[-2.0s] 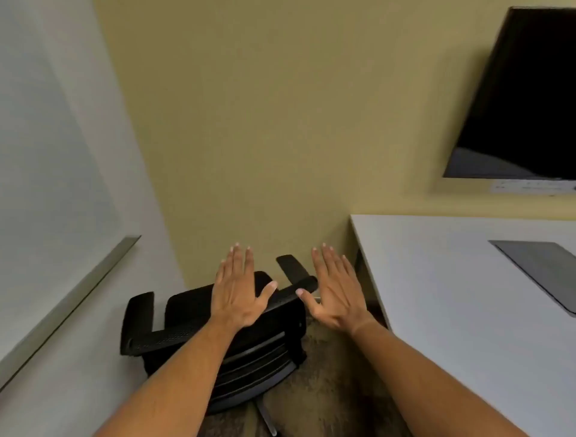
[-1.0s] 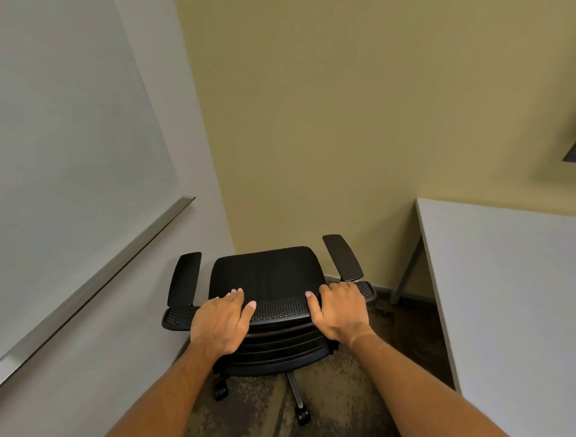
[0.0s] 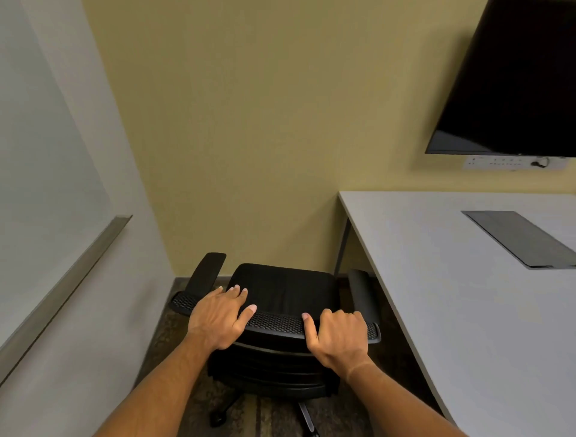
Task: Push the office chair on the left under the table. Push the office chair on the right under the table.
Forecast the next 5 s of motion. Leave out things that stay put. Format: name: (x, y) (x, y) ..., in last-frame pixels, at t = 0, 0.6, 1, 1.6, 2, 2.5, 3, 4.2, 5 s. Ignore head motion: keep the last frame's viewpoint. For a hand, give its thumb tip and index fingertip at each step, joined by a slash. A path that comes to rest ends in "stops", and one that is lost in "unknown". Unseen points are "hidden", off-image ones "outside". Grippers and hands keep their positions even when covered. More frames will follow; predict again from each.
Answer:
black slatted-back office chair: (277, 335) (318, 316) (330, 287) (336, 263) (329, 241) (334, 233) (342, 222) (350, 273) (350, 273)
left hand: (255, 304)/(246, 286) (295, 273)/(292, 258) (317, 255)/(312, 227) (331, 235)/(331, 212) (335, 220)/(340, 202) (345, 210)/(350, 195) (350, 204)/(355, 191) (431, 241)/(447, 221) unknown
right hand: (305, 314)/(326, 338) (333, 300)/(355, 311) (339, 274)/(367, 267) (343, 243)/(374, 241) (338, 224)/(370, 225) (346, 214)/(376, 213) (350, 207)/(379, 206) (438, 250)/(493, 252) unknown

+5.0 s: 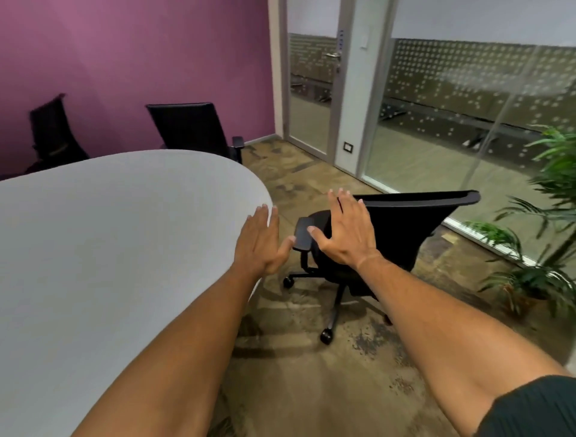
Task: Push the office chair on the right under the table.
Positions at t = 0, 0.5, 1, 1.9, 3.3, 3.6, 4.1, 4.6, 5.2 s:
black mesh-back office chair: (383, 239) (368, 238) (375, 240) (369, 254) (318, 304) (304, 310) (281, 318) (259, 318) (245, 323)
left hand: (292, 232)/(272, 203) (366, 195)/(352, 173) (384, 194)/(367, 181) (368, 213)/(353, 208) (338, 292)/(314, 289) (320, 300)/(291, 297) (291, 303)/(252, 298) (261, 294)/(216, 292) (241, 293)/(195, 290)
right hand: (311, 227)/(333, 189) (390, 198)/(416, 178) (422, 190)/(436, 179) (420, 210)/(419, 197) (384, 254)/(362, 233) (364, 255)/(342, 234) (330, 257)/(309, 236) (298, 253)/(278, 232) (276, 253)/(261, 230)

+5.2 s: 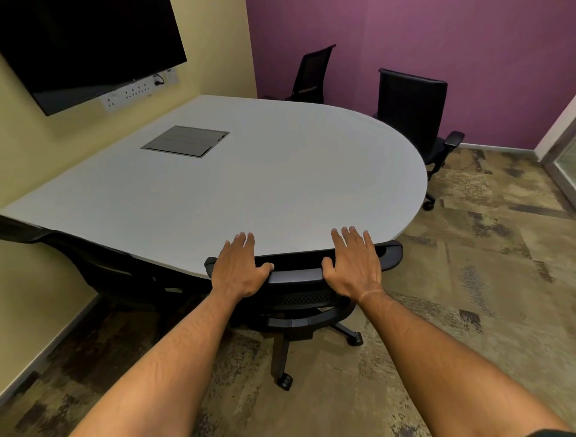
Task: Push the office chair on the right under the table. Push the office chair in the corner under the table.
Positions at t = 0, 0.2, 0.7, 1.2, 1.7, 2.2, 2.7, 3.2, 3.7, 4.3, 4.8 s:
left hand: (271, 258)/(248, 229) (270, 260)/(245, 230) (322, 237)/(298, 198) (399, 198)/(382, 160) (432, 143)/(420, 114) (449, 122)/(437, 99) (478, 95)/(465, 75) (455, 78)/(443, 66) (433, 74)/(420, 65) (417, 78)/(403, 72) (431, 72)/(417, 67)
right hand: (326, 255)/(336, 226) (320, 257)/(338, 226) (371, 237)/(395, 200) (445, 204)/(474, 172) (473, 149)/(504, 124) (486, 125)/(511, 102) (504, 99)/(521, 80) (471, 87)/(483, 72) (441, 75)/(445, 64) (421, 77)/(423, 71) (446, 80)/(444, 75)

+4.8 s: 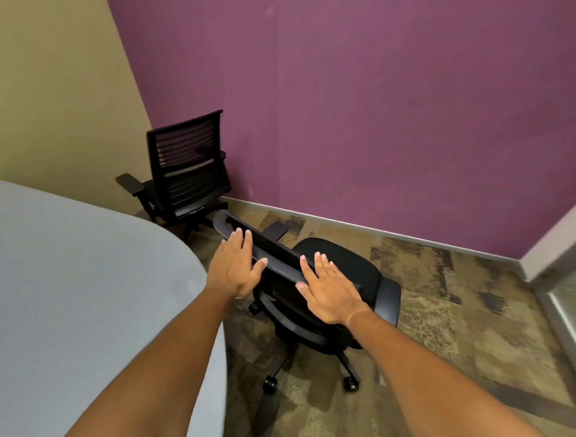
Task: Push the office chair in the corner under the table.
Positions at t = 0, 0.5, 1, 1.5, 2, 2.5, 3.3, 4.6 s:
black mesh-back office chair: (292, 290) (321, 295) (336, 298) (337, 300) (322, 292) (307, 275) (283, 253) (245, 230)
left hand: (264, 256)/(246, 230) (293, 258)/(279, 238) (324, 271)/(309, 258) (341, 284)/(321, 274) (338, 273)/(311, 256) (327, 247)/(299, 237) (307, 217)/(280, 216) (261, 182)/(233, 189)
right hand: (300, 281)/(305, 255) (369, 267)/(386, 248) (406, 258)/(404, 235) (406, 251)/(398, 227) (379, 231)/(368, 212) (351, 209)/(337, 194) (319, 181)/(296, 175) (256, 162)/(232, 159)

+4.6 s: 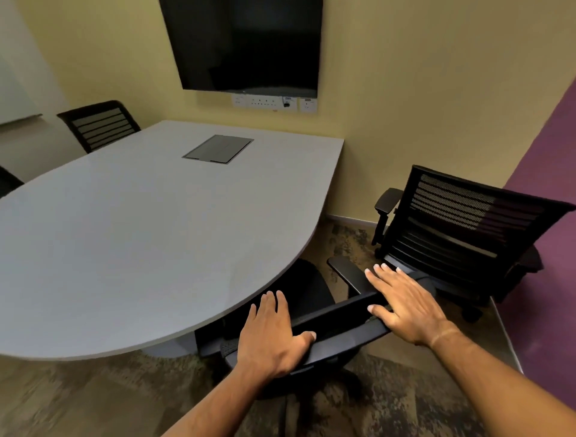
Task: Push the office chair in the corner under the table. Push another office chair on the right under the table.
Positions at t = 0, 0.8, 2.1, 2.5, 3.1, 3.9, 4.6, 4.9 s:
black mesh-back office chair: (320, 341) (339, 311) (329, 280) (330, 266) (330, 250) (313, 262) (318, 263) (341, 212)
left hand: (313, 325)/(281, 283) (341, 283)/(295, 269) (314, 261)/(284, 258) (318, 245)/(289, 243) (325, 230)/(295, 229) (300, 238)/(263, 230) (309, 226)/(273, 213) (357, 196)/(330, 180)
right hand: (372, 305)/(369, 265) (379, 266)/(362, 237) (360, 233)/(340, 213) (354, 215)/(332, 201) (347, 200)/(325, 186) (331, 214)/(314, 193) (345, 205)/(336, 183) (390, 189)/(391, 167)

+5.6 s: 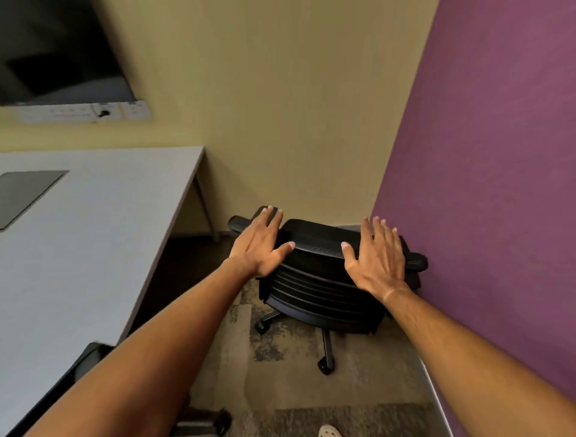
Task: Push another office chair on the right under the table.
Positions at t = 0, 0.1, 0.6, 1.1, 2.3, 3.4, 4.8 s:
black slatted-back office chair: (324, 275) (327, 270) (322, 268) (312, 269) (247, 232) (236, 188) (207, 170)
left hand: (295, 240)/(279, 207) (301, 233)/(289, 207) (288, 228)/(276, 231) (276, 235)/(263, 255) (212, 210)/(197, 224) (220, 168)/(199, 179) (188, 147)/(162, 157)
right hand: (344, 243)/(368, 218) (359, 242)/(381, 222) (362, 239)/(374, 259) (351, 239)/(361, 252) (264, 186)/(265, 178) (239, 143)/(229, 139) (199, 131)/(182, 125)

